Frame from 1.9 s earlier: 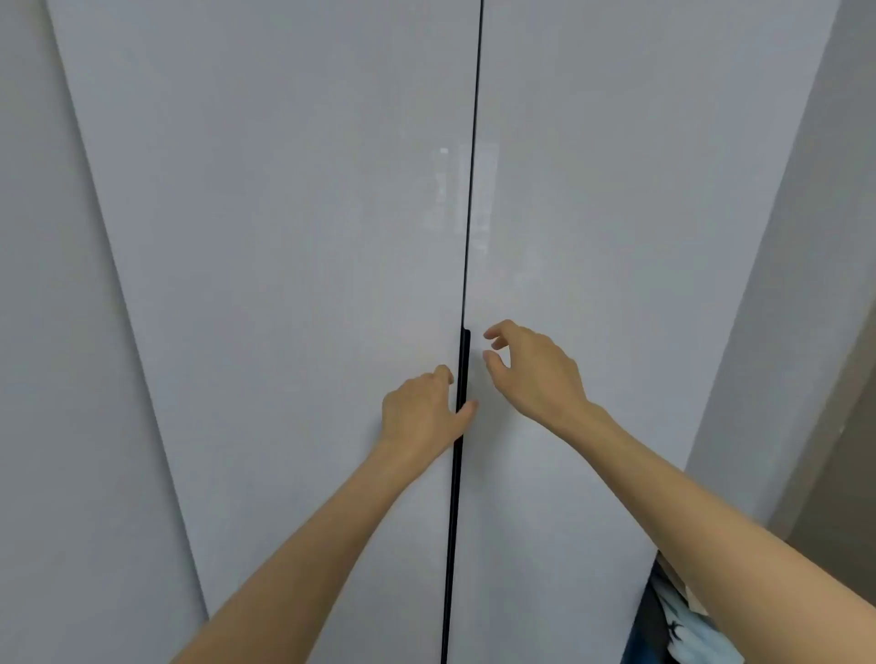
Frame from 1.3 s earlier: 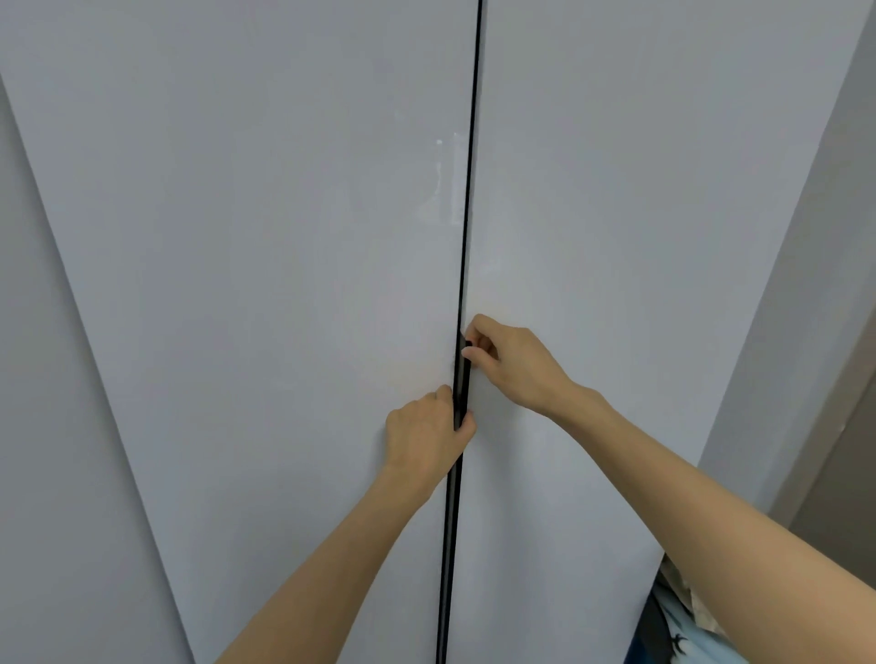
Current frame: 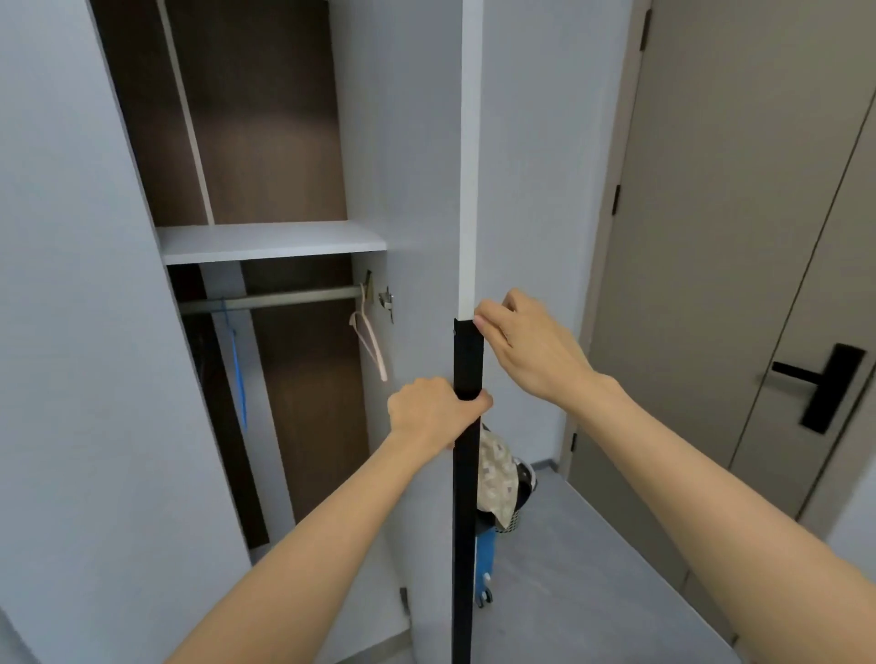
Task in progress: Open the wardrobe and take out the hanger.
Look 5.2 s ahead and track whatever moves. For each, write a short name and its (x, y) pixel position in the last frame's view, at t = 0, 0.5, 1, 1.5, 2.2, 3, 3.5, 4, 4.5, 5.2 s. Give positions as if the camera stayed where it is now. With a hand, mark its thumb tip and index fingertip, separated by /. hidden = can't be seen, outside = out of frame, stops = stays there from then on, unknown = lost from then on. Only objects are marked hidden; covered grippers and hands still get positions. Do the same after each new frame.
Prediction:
white wardrobe door with black handle: (431, 335) (433, 333) (465, 302) stops
plain white wardrobe door: (89, 356) (89, 356) (89, 356) (89, 356) (20, 308) outside outside outside stops
left hand: (485, 386)/(454, 419) (490, 395)/(464, 400) (241, 386)/(203, 340) (173, 322)/(82, 271) (181, 318)/(85, 259) outside outside outside outside (131, 373)/(130, 351)
right hand: (479, 313)/(486, 327) (496, 316)/(495, 312) (279, 301)/(278, 297) (163, 259)/(168, 237) (134, 243)/(146, 236) outside outside outside (108, 385)/(102, 378) (180, 362)/(192, 344)

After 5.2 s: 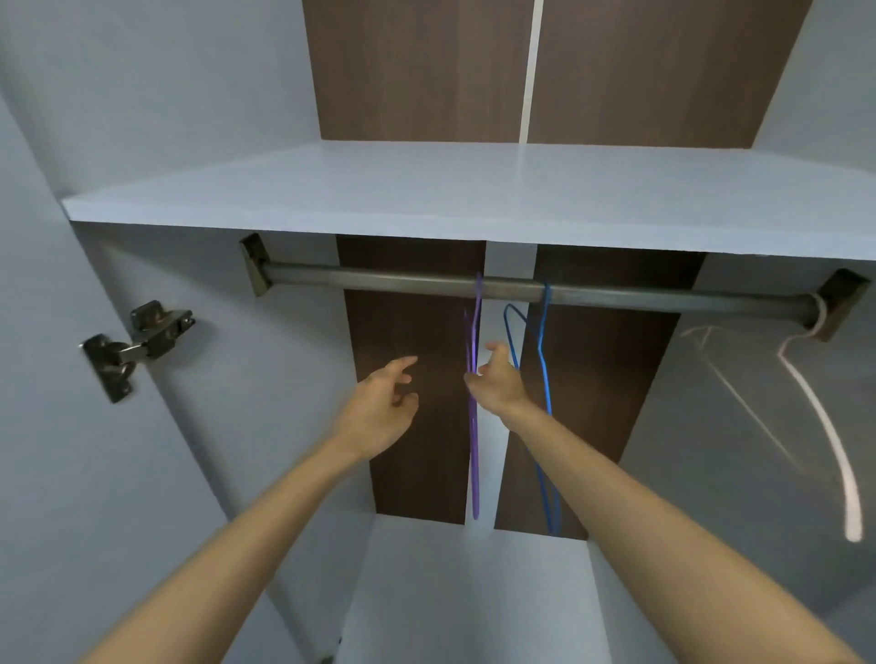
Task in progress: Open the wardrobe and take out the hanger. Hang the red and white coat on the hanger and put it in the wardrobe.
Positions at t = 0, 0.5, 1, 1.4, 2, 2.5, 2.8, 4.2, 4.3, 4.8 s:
purple hanger: (474, 397) (501, 393) (517, 611) outside hidden hidden hidden hidden hidden hidden
left hand: (415, 392)/(416, 350) (431, 378)/(429, 330) (453, 537)/(469, 512) outside unknown
right hand: (470, 375)/(485, 343) (499, 341)/(482, 350) (544, 558)/(525, 562) unknown

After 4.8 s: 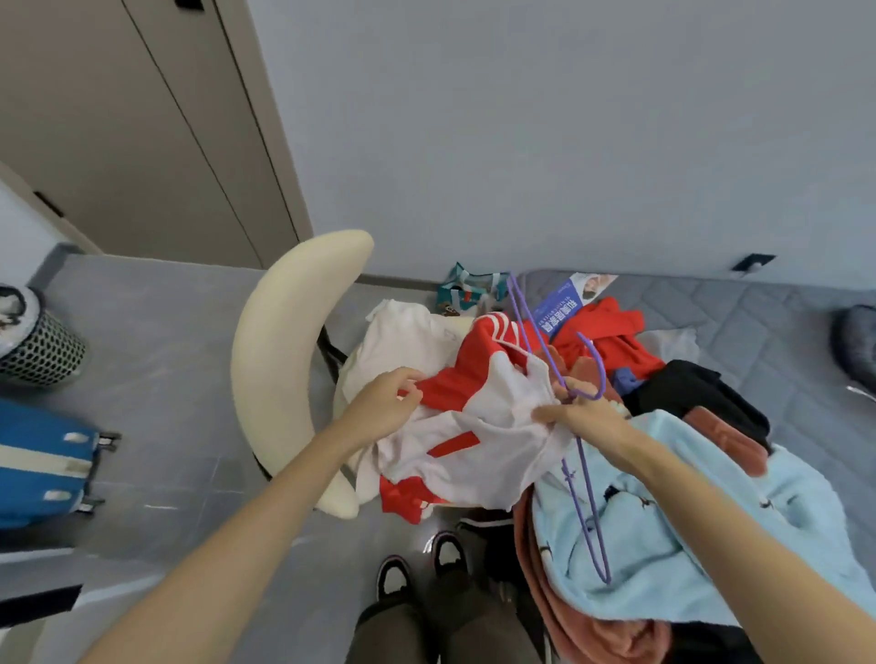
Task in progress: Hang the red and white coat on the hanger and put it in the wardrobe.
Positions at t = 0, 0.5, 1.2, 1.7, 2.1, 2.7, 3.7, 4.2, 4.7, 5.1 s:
purple hanger: (564, 411) (605, 492) (632, 480) (564, 458) (530, 391) (539, 389) outside hidden hidden hidden
red and white jacket: (472, 418) (492, 426) (470, 415) (485, 412) (493, 405) (448, 581) hidden hidden hidden hidden
left hand: (417, 390)/(427, 377) (537, 403)/(531, 393) (540, 450)/(521, 412) (480, 358)/(482, 348) (491, 361)/(500, 344) (540, 581)/(451, 524) unknown
right hand: (535, 417)/(560, 404) (611, 456)/(618, 470) (659, 415)/(645, 427) (609, 407)/(607, 442) (565, 327)/(576, 371) (561, 403)/(638, 462) outside unknown

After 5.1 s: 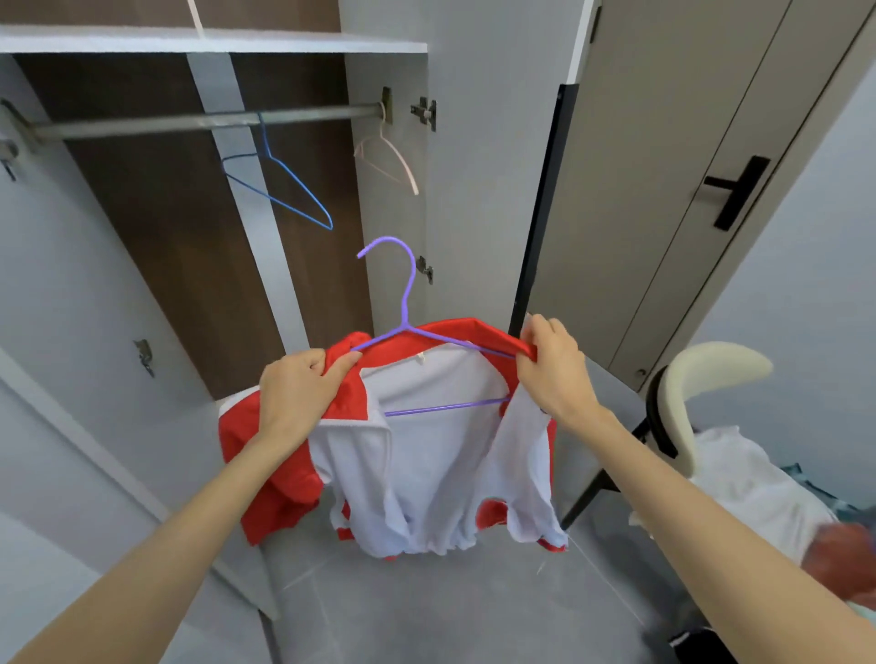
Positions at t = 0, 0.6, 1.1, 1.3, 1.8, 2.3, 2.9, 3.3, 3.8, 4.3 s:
purple hanger: (411, 349) (529, 379) (733, 487) (814, 528) outside outside (838, 516) stops
red and white jacket: (411, 445) (476, 487) (667, 594) (772, 652) outside outside (794, 542) (794, 542) (791, 538) (799, 517)
left hand: (357, 352)/(307, 381) (477, 375)/(415, 379) (643, 464)/(645, 449) (735, 492)/(758, 476) outside outside (796, 476)/(805, 471) (773, 538)/(771, 531) (778, 548)/(763, 539) (785, 471)/(772, 471)
right hand: (536, 355)/(530, 349) (582, 425)/(590, 400) (841, 547)/(857, 568) outside outside outside (875, 539)/outside (823, 569)/(810, 560) (800, 562)/(801, 565) (782, 549)/(797, 563)

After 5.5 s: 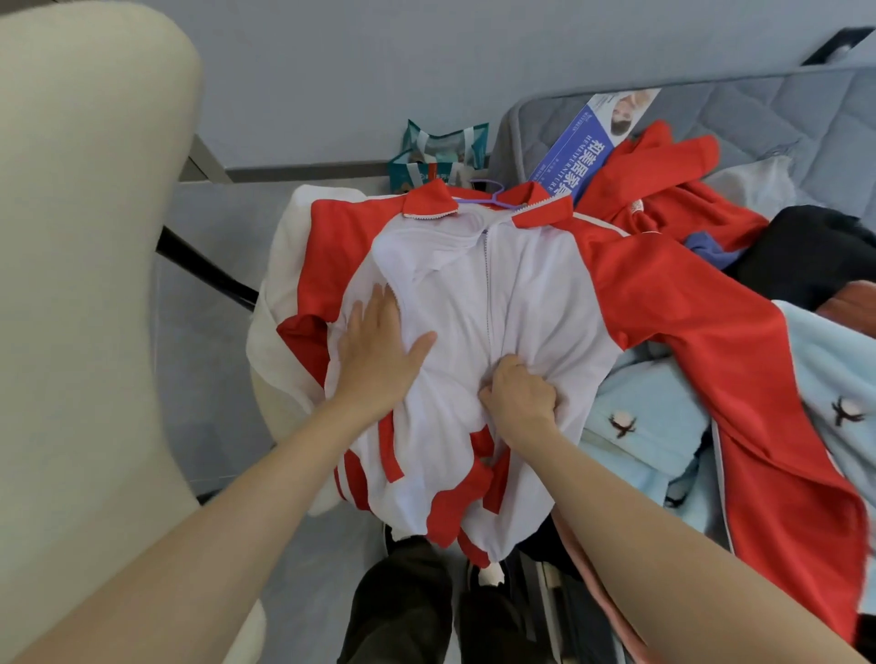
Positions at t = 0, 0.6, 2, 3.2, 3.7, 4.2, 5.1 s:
red and white jacket: (465, 342) (463, 346) (456, 353) (457, 354) (475, 374) (456, 354) (474, 369)
left hand: (436, 326)/(395, 285) (383, 347)/(394, 354) (361, 468)/(362, 440) (432, 422)/(415, 417) (415, 348)/(391, 366) (435, 452)/(421, 453) (507, 434)/(487, 444)
right hand: (494, 377)/(509, 371) (505, 376)/(507, 390) (536, 422)/(526, 411) (514, 462)/(499, 436) (555, 360)/(520, 347) (471, 473)/(491, 476) (481, 477)/(470, 486)

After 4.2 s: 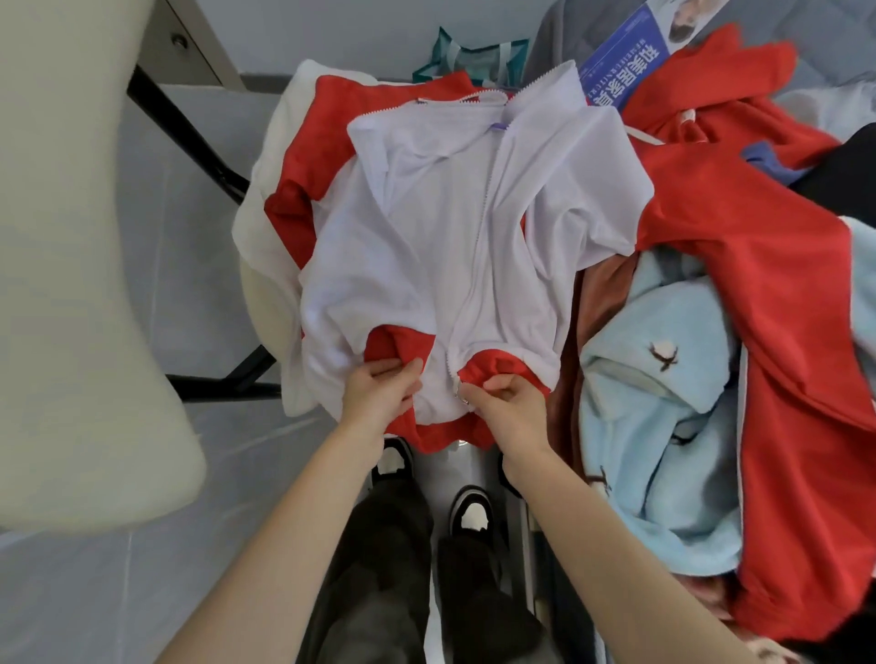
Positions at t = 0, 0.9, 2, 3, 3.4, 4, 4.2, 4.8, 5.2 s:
red and white jacket: (458, 253) (475, 260) (471, 264) (474, 264) (475, 266) (479, 266) (481, 268) (480, 276) (472, 270)
left hand: (423, 358)/(409, 360) (504, 336)/(480, 349) (502, 335)/(477, 350) (504, 342)/(491, 341) (507, 348)/(491, 347) (510, 352)/(495, 352) (518, 353)/(498, 351) (513, 356)/(495, 352) (478, 319)/(465, 343)
right hand: (460, 386)/(482, 392) (470, 383)/(457, 391) (479, 384)/(466, 388) (482, 399)/(473, 404) (484, 397)/(478, 422) (494, 402)/(491, 410) (493, 399)/(485, 407) (501, 405)/(487, 419) (483, 404)/(468, 411)

